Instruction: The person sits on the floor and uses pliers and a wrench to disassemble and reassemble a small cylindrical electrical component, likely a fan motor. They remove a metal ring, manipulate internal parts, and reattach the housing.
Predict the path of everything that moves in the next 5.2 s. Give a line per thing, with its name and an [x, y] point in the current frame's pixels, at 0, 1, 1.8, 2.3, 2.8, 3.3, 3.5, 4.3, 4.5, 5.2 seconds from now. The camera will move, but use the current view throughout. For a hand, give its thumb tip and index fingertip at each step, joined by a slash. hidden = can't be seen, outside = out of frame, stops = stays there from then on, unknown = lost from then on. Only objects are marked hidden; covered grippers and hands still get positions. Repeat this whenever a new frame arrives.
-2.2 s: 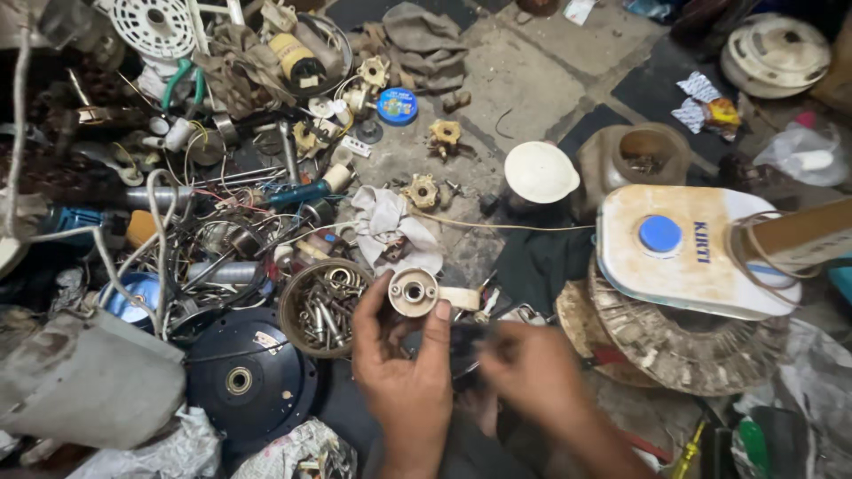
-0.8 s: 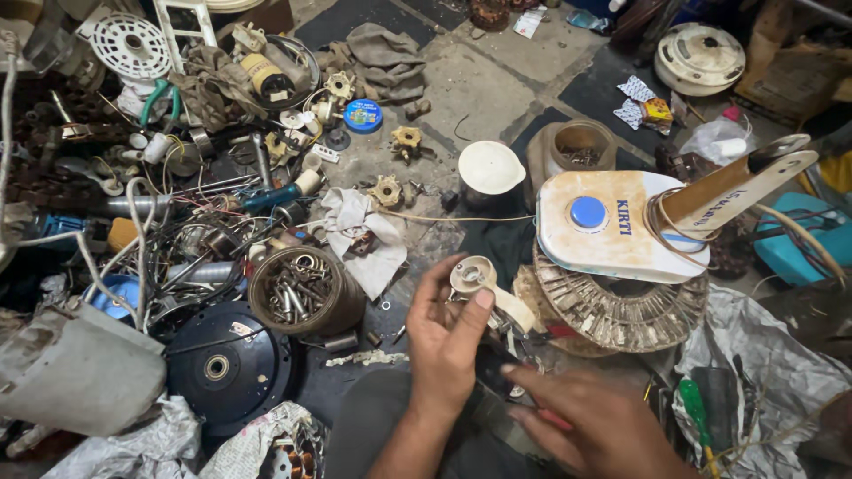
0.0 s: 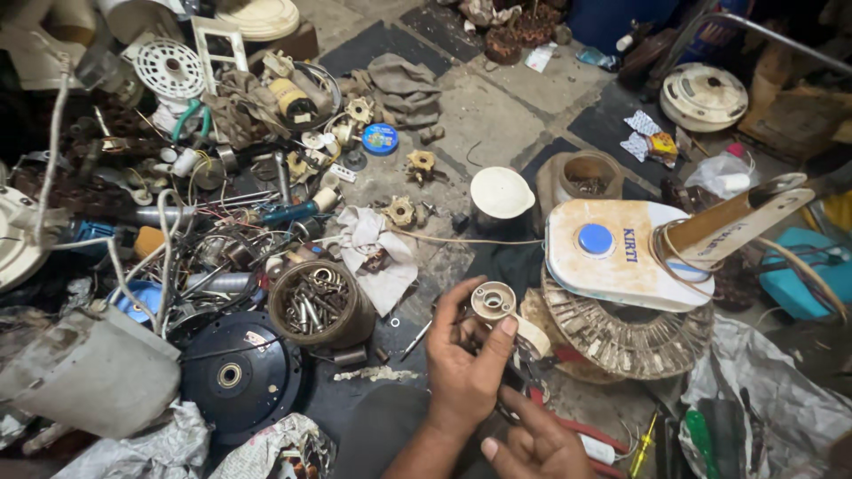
cream cylindrical plastic housing with side bracket: [494, 302] [553, 341] [535, 335] [530, 328] [541, 323] [540, 320] [542, 319] [512, 321] [513, 314] [527, 325]
left hand: [509, 325]/[487, 284] [566, 373]/[537, 317] [535, 343]/[530, 316] [525, 346]/[515, 315] [529, 330]/[531, 316] [538, 330]/[537, 314] [540, 330]/[538, 314] [531, 342]/[495, 300] [529, 339]/[494, 293] [535, 348]/[510, 299]
right hand: [492, 451]/[502, 394] [503, 328]/[497, 310] [457, 258]/[456, 254] [393, 321]/[402, 312] [405, 331]/[397, 321] [399, 311]/[404, 302] [391, 336]/[388, 323] [533, 354]/[517, 329] [562, 341]/[560, 326] [555, 345]/[550, 326]

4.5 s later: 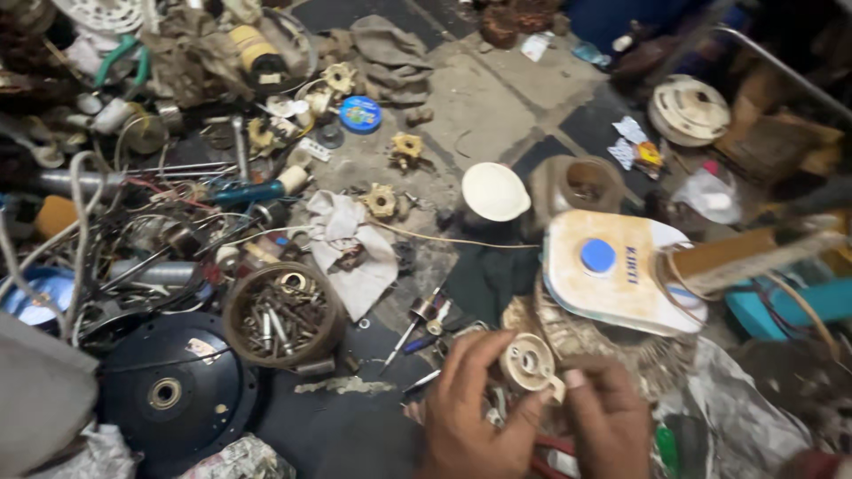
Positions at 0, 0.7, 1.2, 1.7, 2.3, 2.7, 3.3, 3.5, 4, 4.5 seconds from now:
cream cylindrical plastic housing with side bracket: [530, 362] [546, 375] [542, 371] [539, 373] [423, 315] [440, 310] [444, 307] [451, 312] [410, 301] [367, 292]
left hand: [547, 393]/[509, 335] [552, 402]/[528, 344] [557, 399]/[524, 340] [547, 394]/[520, 338] [447, 336]/[399, 293] [460, 330]/[416, 286] [459, 327]/[429, 286] [466, 329]/[435, 288] [434, 319]/[390, 280] [392, 302]/[341, 276]
right hand: [562, 378]/[559, 358] [571, 396]/[568, 374] [589, 394]/[597, 353] [580, 377]/[542, 360] [656, 442]/[642, 436] [708, 455]/[693, 446] outside outside [582, 452]/[572, 450] [432, 410]/[426, 389]

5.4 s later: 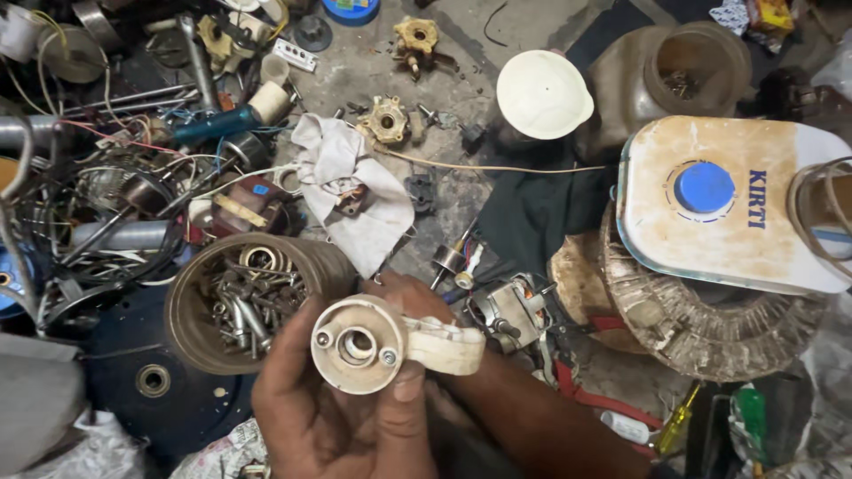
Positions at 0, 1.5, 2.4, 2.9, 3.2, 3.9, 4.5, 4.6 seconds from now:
cream cylindrical plastic housing with side bracket: [361, 345] outside outside outside outside [641, 440] [660, 462] [665, 461]
white plastic disc with link arm: [550, 395] [550, 395] hidden hidden hidden hidden hidden [682, 381]
left hand: [405, 360]/[308, 319] outside outside outside outside outside/[618, 404] outside/[642, 418] outside/[647, 421]
right hand: [359, 330]/[364, 305] outside outside outside outside [580, 438]/[569, 396] [627, 441]/[658, 394] [686, 431]/[702, 386]

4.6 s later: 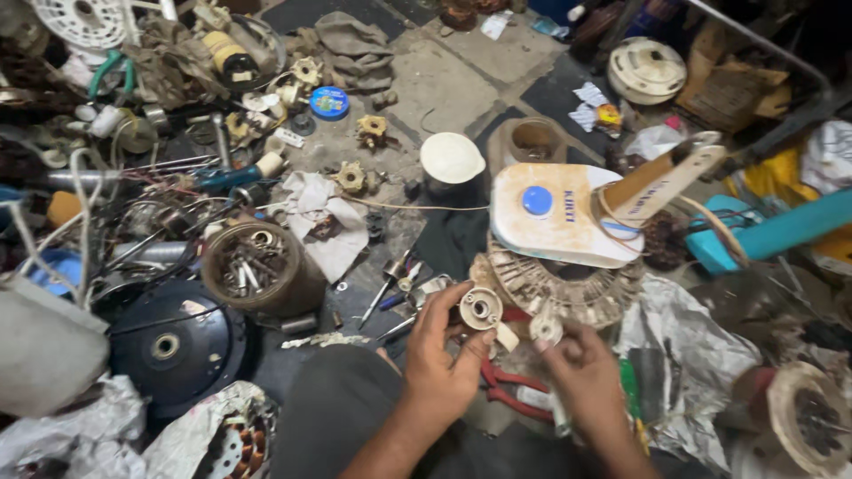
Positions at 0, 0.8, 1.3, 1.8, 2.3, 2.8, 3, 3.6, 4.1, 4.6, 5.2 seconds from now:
cream cylindrical plastic housing with side bracket: [481, 309] [506, 335] [502, 336] [501, 338] [499, 338] [501, 339] [500, 340] [493, 335] [514, 355] [515, 355] [497, 348]
white plastic disc with link arm: [546, 329] [542, 322] [514, 332] [508, 333] [506, 335] [507, 336] [506, 337] [500, 332] [507, 343] [506, 341] [497, 337]
left hand: [487, 332]/[469, 287] [507, 360]/[501, 308] [505, 359]/[499, 305] [504, 361]/[499, 304] [513, 363]/[499, 306] [513, 359]/[500, 310] [512, 360]/[499, 314] [502, 345]/[481, 302] [514, 367]/[494, 323] [517, 370]/[493, 333] [494, 344]/[494, 322]
right hand: [540, 349]/[552, 324] [570, 327]/[544, 295] [540, 333]/[515, 303] [528, 350]/[512, 301] [520, 346]/[508, 306] [518, 342]/[511, 311] [519, 341]/[509, 310] [511, 340]/[503, 314] [529, 365]/[529, 339] [533, 365]/[532, 341] [508, 352]/[511, 326]

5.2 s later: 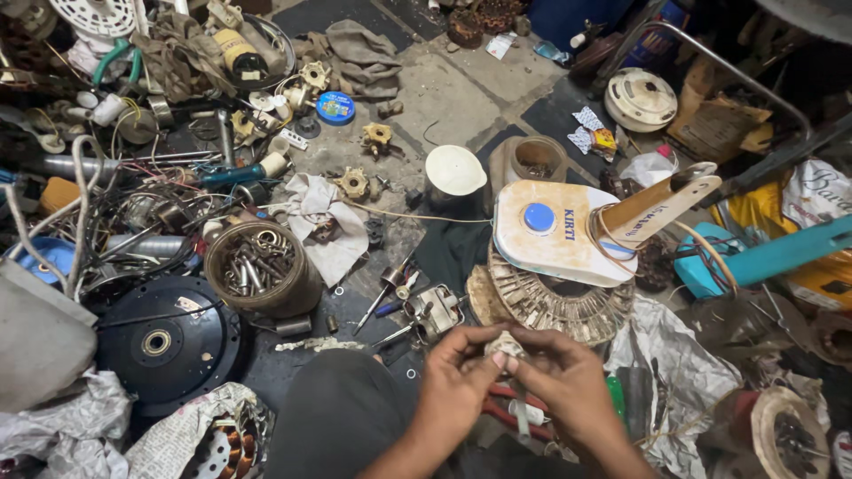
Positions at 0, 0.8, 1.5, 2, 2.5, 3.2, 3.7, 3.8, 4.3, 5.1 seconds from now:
white plastic disc with link arm: [505, 349] [498, 347] [496, 350] [494, 348] [499, 344] [499, 333] [499, 329] [500, 330] [480, 321] [481, 314]
left hand: [502, 356]/[503, 334] [496, 344]/[497, 328] [494, 345]/[494, 329] [486, 343]/[488, 330] [506, 352]/[497, 330] [487, 334]/[497, 330] [483, 331]/[496, 332] [484, 331]/[499, 332] [463, 322]/[486, 327] [459, 314]/[484, 318]
right hand: [513, 364]/[516, 339] [504, 355]/[501, 333] [538, 360]/[523, 351] [487, 392]/[511, 340] [497, 378]/[509, 333] [499, 376]/[512, 338] [507, 374]/[516, 336] [506, 374]/[517, 336] [500, 384]/[511, 344] [495, 384]/[514, 346]

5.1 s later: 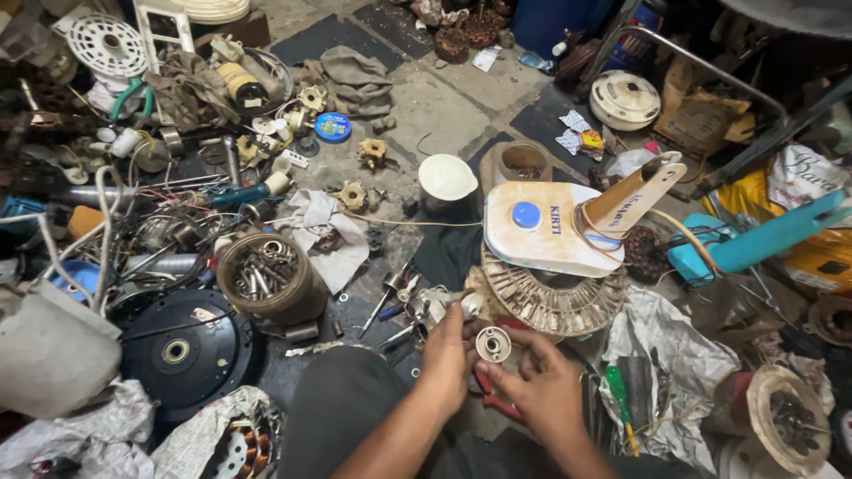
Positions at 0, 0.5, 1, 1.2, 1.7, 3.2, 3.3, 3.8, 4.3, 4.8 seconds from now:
cream cylindrical plastic housing with side bracket: [493, 345] [486, 357] [492, 364] [493, 368] [492, 367] [495, 386] [493, 381] [489, 371] stops
white plastic disc with link arm: [471, 305] [476, 310] [489, 313] [495, 317] [493, 316] [507, 334] [501, 330] [489, 320] stops
left hand: [451, 306]/[475, 309] [457, 308]/[483, 316] [468, 312]/[498, 319] [473, 312]/[502, 321] [473, 314]/[498, 319] [484, 322]/[513, 334] [481, 319]/[506, 332] [471, 312]/[496, 322] stops
right hand: [484, 367]/[502, 332] [582, 378]/[570, 372] [513, 360]/[506, 340] [494, 359]/[485, 339] [498, 357]/[487, 346] [508, 358]/[491, 351] [505, 352]/[491, 347] [507, 400]/[506, 387] [492, 394]/[491, 376] [492, 398]/[492, 377]

